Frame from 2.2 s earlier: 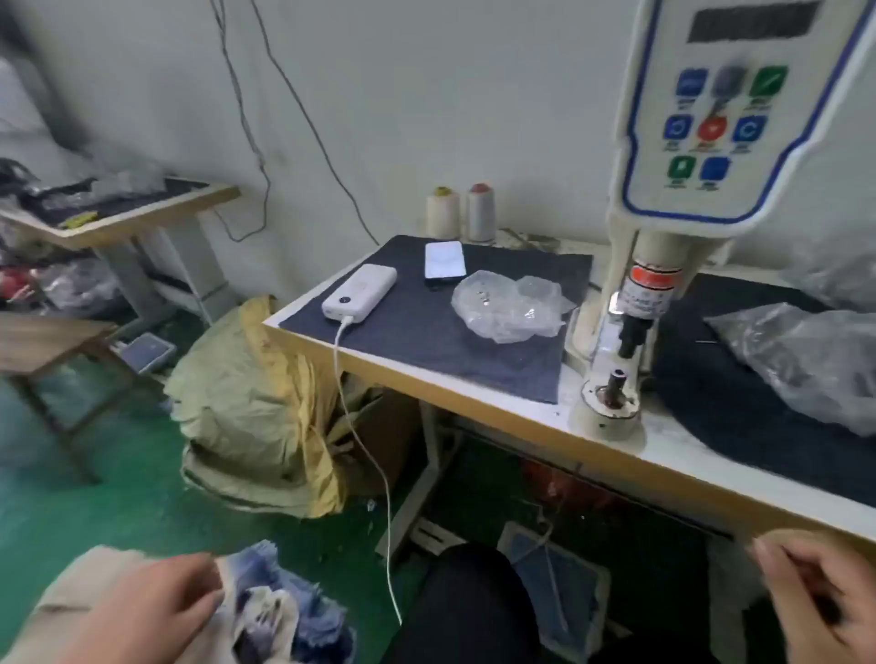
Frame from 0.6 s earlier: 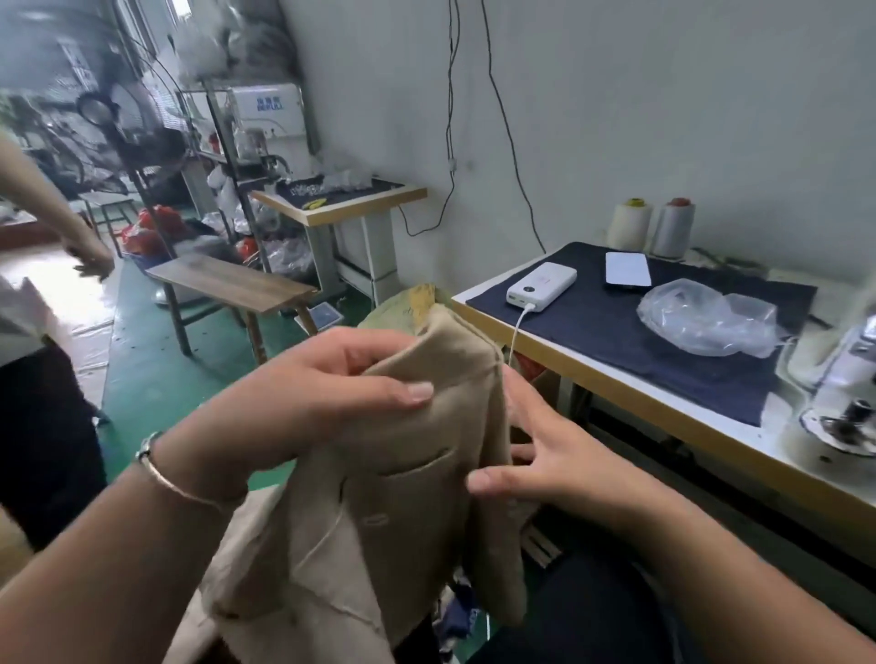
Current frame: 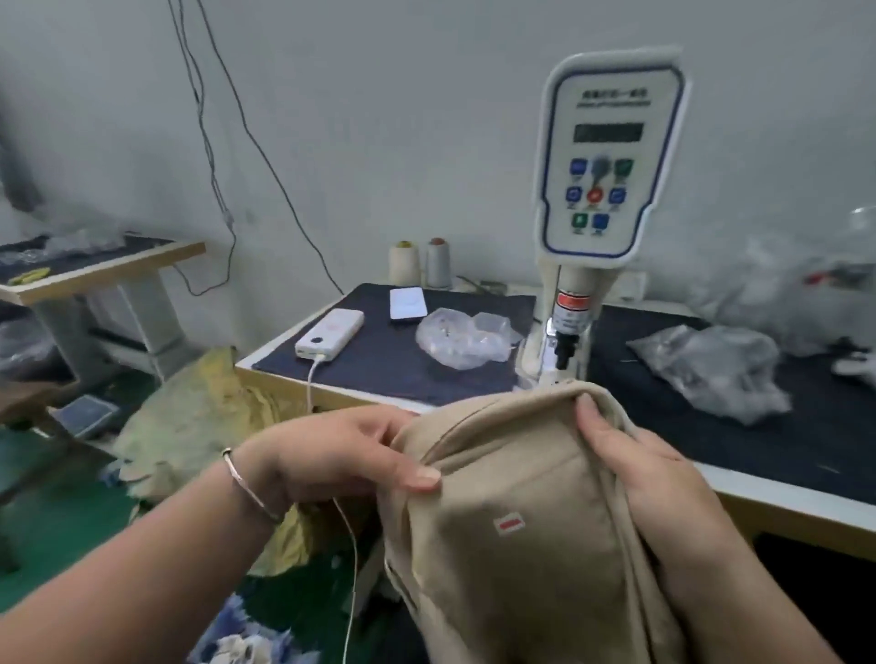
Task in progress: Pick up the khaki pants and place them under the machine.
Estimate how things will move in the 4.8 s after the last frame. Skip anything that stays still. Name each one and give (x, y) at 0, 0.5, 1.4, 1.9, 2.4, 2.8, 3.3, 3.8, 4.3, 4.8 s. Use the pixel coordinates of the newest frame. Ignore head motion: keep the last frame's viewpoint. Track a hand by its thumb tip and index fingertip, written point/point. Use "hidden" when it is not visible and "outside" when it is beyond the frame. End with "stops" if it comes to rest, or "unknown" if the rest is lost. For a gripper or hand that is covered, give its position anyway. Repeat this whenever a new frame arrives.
khaki pants: (527, 534) (563, 501) (469, 446) (464, 454) stops
left hand: (445, 495)/(474, 497) (544, 432)/(563, 405) (477, 364)/(468, 379) (477, 372)/(472, 381) (475, 368)/(475, 380) stops
right hand: (569, 402)/(539, 428) (687, 409)/(692, 438) (690, 378)/(697, 374) (689, 375)/(692, 378) (700, 365)/(697, 371) (727, 343)/(728, 353) (675, 368)/(677, 364) (668, 404)/(664, 396) (672, 400)/(669, 393) (674, 399)/(670, 390)

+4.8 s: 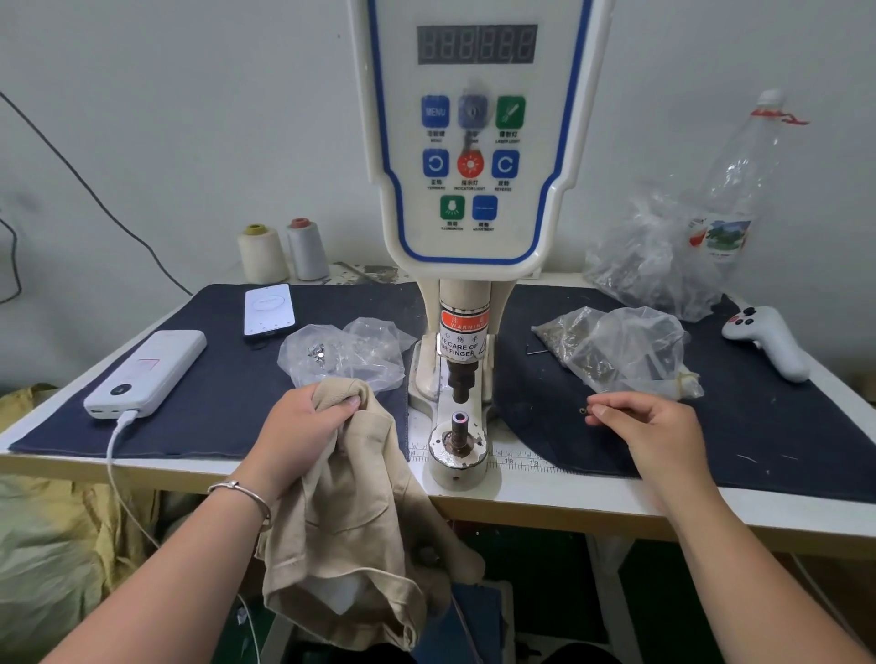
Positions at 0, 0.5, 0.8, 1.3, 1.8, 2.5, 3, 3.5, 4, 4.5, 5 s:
khaki pants: (356, 520) (356, 520) (354, 521) (354, 520) (353, 519) (354, 519) (329, 536) (293, 502) (294, 488) stops
small metal button cap: (583, 409) (541, 409) (513, 409) (461, 409) (461, 402) (462, 401) hidden hidden hidden hidden hidden
left hand: (355, 396)/(354, 415) (354, 395)/(357, 412) (355, 394)/(357, 409) (354, 395)/(357, 406) (354, 394)/(359, 404) (354, 394)/(356, 407) (343, 410)/(334, 423) (297, 415)/(264, 422) (295, 410)/(295, 426) (301, 411)/(286, 419) (302, 412)/(287, 414)
right hand: (594, 406)/(589, 398) (578, 396)/(580, 387) (501, 404)/(501, 397) (461, 406)/(469, 396) (465, 409)/(478, 398) (475, 410)/(483, 391) (330, 403)/(318, 402) (319, 369)/(316, 366) (331, 381)/(329, 369) (325, 364)/(311, 371) (322, 365)/(308, 371)

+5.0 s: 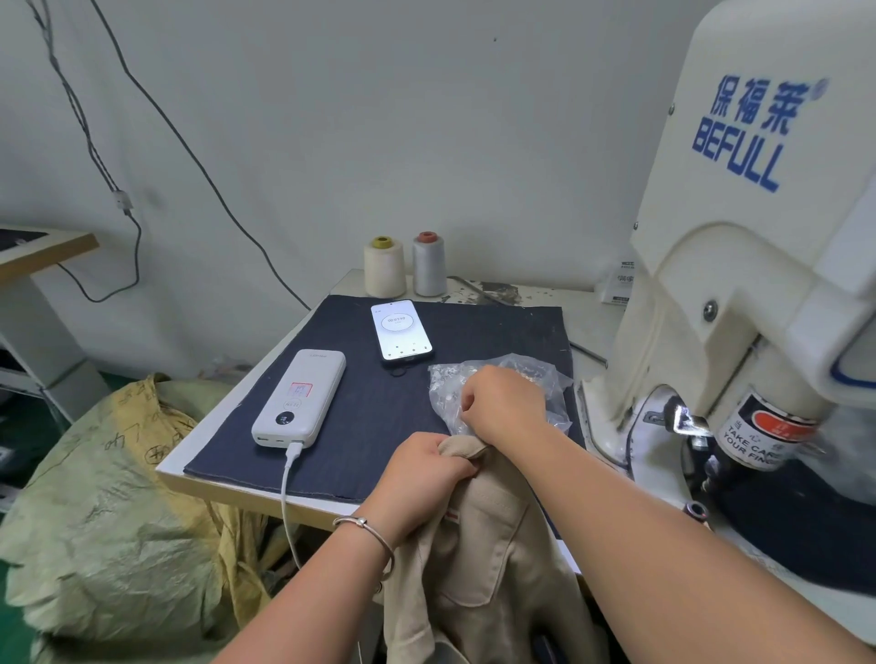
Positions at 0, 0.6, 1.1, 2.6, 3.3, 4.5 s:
khaki pants: (482, 561) (481, 566) (472, 591) (468, 592) (547, 618) (542, 609)
small silver rivet: hidden hidden hidden (822, 532) hidden (697, 502)
left hand: (473, 463)/(462, 466) (474, 464)/(465, 467) (472, 471)/(475, 490) (470, 462)/(477, 459) (563, 488)/(555, 488) (556, 478)/(543, 473)
right hand: (478, 405)/(460, 409) (486, 398)/(466, 408) (496, 424)/(494, 436) (844, 529)/(841, 522) (807, 525)/(809, 524) (696, 497)/(713, 506)

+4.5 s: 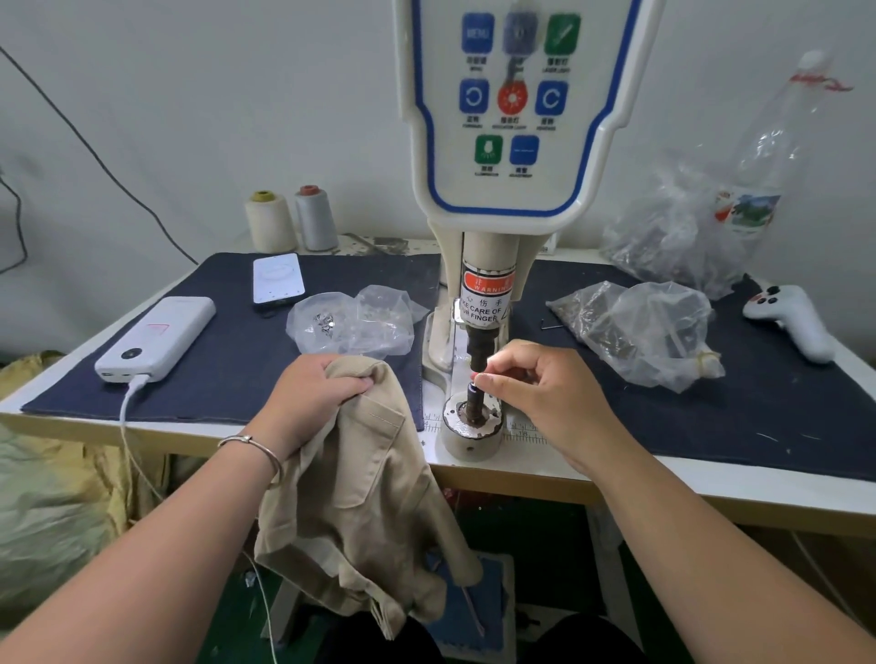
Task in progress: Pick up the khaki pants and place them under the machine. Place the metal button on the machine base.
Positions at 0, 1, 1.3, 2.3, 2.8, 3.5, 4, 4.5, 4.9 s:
khaki pants: (359, 493) (358, 493) (358, 493) hidden hidden (556, 591) (548, 629) (525, 537) (483, 480)

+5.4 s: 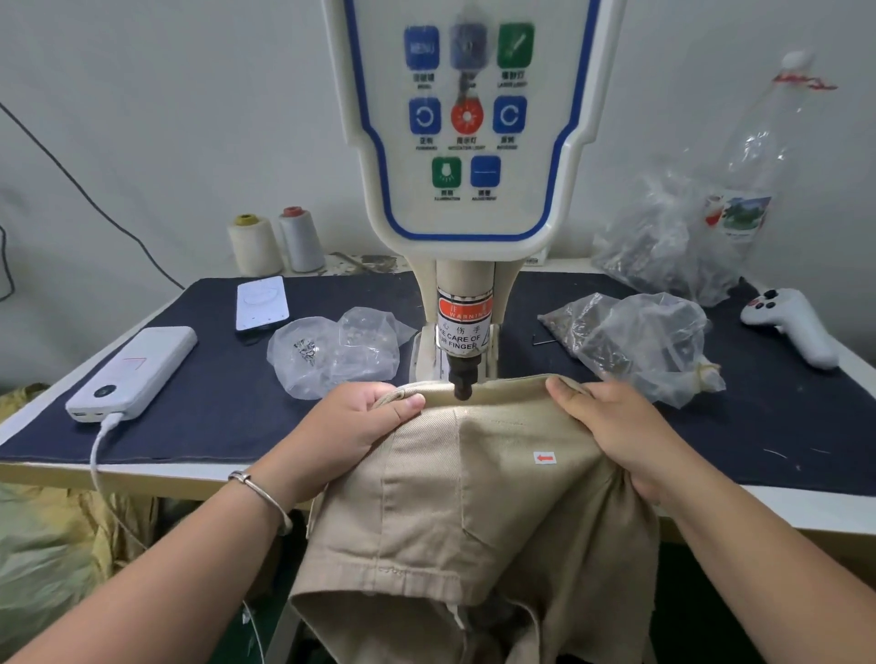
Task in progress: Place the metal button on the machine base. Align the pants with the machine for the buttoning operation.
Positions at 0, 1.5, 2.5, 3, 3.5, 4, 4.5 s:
khaki pants: (479, 507) (486, 518) (485, 520) (484, 522) (472, 550) (461, 590) outside
left hand: (424, 396)/(402, 433) (419, 403)/(388, 436) (419, 401)/(390, 431) (423, 396)/(387, 429) (421, 408)/(373, 453) (394, 429)/(407, 449) (368, 610)/(409, 562)
right hand: (543, 375)/(570, 427) (542, 402)/(564, 434) (545, 402)/(562, 430) (542, 395)/(558, 424) (546, 445)/(515, 465) (545, 489)/(522, 519) (448, 541)/(479, 593)

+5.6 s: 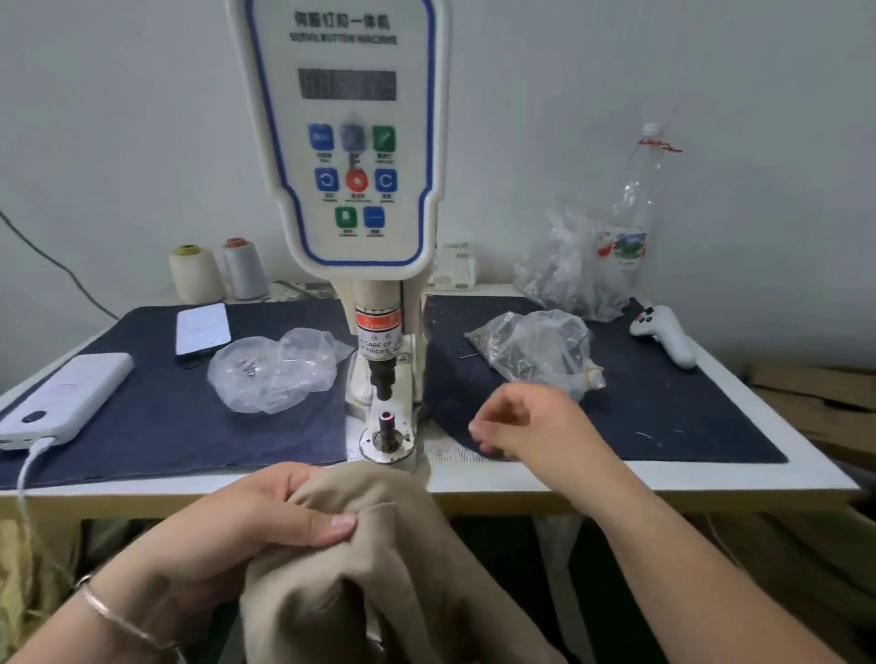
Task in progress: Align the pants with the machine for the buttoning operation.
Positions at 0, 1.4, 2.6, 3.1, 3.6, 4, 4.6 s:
khaki pants: (376, 575) (261, 522) stops
left hand: (352, 545)/(376, 535) (254, 407)/(256, 420) (250, 404)/(256, 412) stops
right hand: (471, 424)/(476, 427) (550, 358)/(540, 364) (394, 411)/(396, 401) (387, 407)/(386, 390) (402, 406)/(397, 396) (400, 402)/(400, 389) (414, 398)/(407, 388)

